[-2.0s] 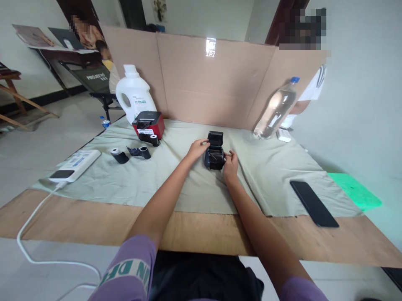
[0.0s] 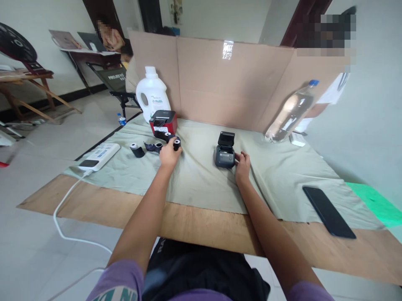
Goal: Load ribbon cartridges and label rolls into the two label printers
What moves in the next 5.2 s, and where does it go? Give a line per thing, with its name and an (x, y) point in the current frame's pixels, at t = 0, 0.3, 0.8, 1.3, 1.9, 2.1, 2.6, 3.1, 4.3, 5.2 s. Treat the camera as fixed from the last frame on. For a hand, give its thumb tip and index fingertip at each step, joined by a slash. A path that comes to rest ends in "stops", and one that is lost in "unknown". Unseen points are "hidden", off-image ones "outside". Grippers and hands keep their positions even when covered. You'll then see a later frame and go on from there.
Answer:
black roll with loose tail: (158, 148) (158, 148) (158, 148) (160, 146) (181, 136) (197, 149) (221, 148) (224, 150) hidden hidden
left hand: (180, 148)/(176, 138) (181, 150)/(176, 141) (181, 151)/(178, 138) (167, 149)/(160, 142) (175, 132)/(174, 140) (191, 138)/(189, 147) (217, 156)/(213, 152) (222, 164)/(225, 155) (221, 167)/(225, 160) (229, 165)/(229, 148)
right hand: (242, 154)/(240, 152) (242, 154)/(240, 152) (241, 155)/(240, 152) (241, 154)/(240, 152) (223, 147)/(222, 141) (201, 152)/(198, 145) (225, 145)/(221, 142) (227, 149)/(222, 144) (230, 147)/(229, 143) (239, 143)/(234, 145)

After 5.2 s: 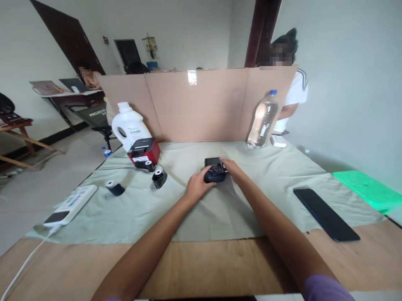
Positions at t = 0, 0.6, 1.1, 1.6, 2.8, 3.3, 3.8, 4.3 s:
small black label printer: (214, 171) (253, 157) stops
red and black label printer: (144, 152) (144, 152) (144, 152) (143, 149) (199, 173) stops
left hand: (215, 183)/(212, 165) (252, 167)/(251, 153) (191, 151)/(192, 144) (130, 151)/(132, 149) (187, 181)/(185, 170) (188, 186)/(183, 172) (184, 179)/(187, 175) (183, 170)/(183, 180)
right hand: (220, 158)/(217, 160) (264, 149)/(255, 151) (242, 146)/(244, 137) (145, 157)/(151, 144) (202, 187)/(215, 162) stops

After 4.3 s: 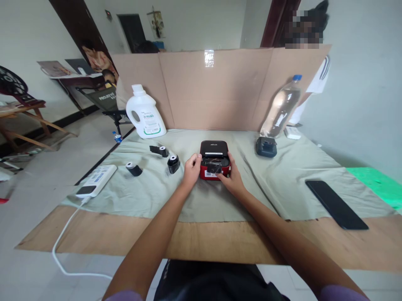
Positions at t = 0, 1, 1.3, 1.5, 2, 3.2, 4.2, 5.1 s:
black roll with crinkled tail: hidden (215, 160) (215, 160) (214, 157) (213, 157) (190, 154) (196, 153) (189, 160)
left hand: (200, 156)/(199, 166) (200, 162)/(204, 160) (200, 162)/(204, 160) (200, 162)/(204, 160) (201, 162)/(204, 160) (197, 157)/(193, 151) (196, 158)/(194, 156) (188, 155)/(188, 151)
right hand: (217, 174)/(228, 153) (225, 150)/(223, 140) (219, 150)/(214, 151) (216, 156)/(210, 157) (216, 154)/(210, 154) (200, 154)/(194, 136) (204, 147)/(202, 137) (192, 153)/(191, 145)

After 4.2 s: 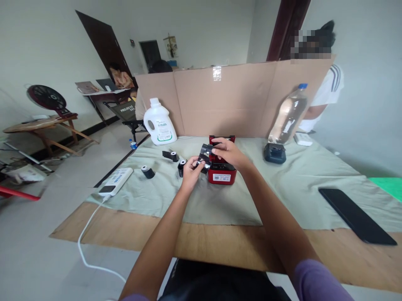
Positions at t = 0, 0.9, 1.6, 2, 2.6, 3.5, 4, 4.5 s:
black roll with crinkled tail: (205, 156) (198, 162) (200, 157) (201, 155) (200, 157) (198, 158) (193, 153) (154, 146)
left hand: (205, 161)/(202, 159) (197, 158)/(197, 154) (195, 159)/(195, 151) (195, 157)/(190, 150) (199, 160)/(199, 153) (199, 159)/(198, 159) (193, 153)/(189, 146) (161, 142)/(152, 141)
right hand: (212, 150)/(211, 142) (201, 156)/(200, 149) (205, 148)/(205, 148) (205, 148)/(206, 148) (203, 149)/(204, 150) (201, 150)/(204, 152) (205, 151)/(205, 149) (172, 208)/(167, 204)

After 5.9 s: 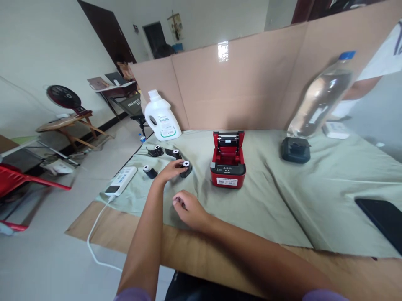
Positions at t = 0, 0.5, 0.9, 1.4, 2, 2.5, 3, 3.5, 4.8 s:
thick black roll with white core: (186, 168) (194, 162) (199, 164) (227, 160) (226, 167) hidden hidden hidden hidden
black roll with straight tail: (177, 154) (177, 154) (177, 154) (177, 154) (177, 154) (177, 154) (177, 154) (177, 154) (168, 164)
left hand: (190, 170)/(188, 165) (196, 161)/(191, 154) (206, 167)/(205, 156) (218, 177)/(225, 172) (219, 180)/(230, 174) (221, 180)/(231, 176) (217, 175)/(217, 159) (219, 176)/(216, 162) (170, 165)/(167, 162)
right hand: (175, 203)/(172, 203) (196, 161)/(197, 158) (203, 162)/(202, 163) (232, 153)/(226, 151) (233, 149)/(232, 151) (241, 150)/(239, 143) (242, 159)/(239, 147) stops

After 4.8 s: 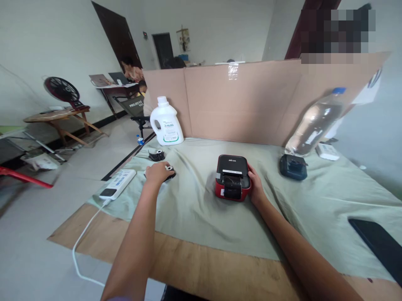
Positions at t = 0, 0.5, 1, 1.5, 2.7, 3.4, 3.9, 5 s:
small black label printer: (293, 167) (293, 167) (293, 167) (293, 167) (237, 174) (231, 182) stops
red and black label printer: (232, 177) (230, 179) (182, 146) hidden (179, 147) stops
left hand: (172, 172)/(168, 168) (216, 173)/(221, 171) (171, 142)/(173, 144) unknown
right hand: (247, 171)/(244, 162) (233, 200)/(237, 179) (181, 156)/(184, 139) (193, 160)/(194, 148) (230, 182)/(248, 168) (222, 189)/(241, 175) stops

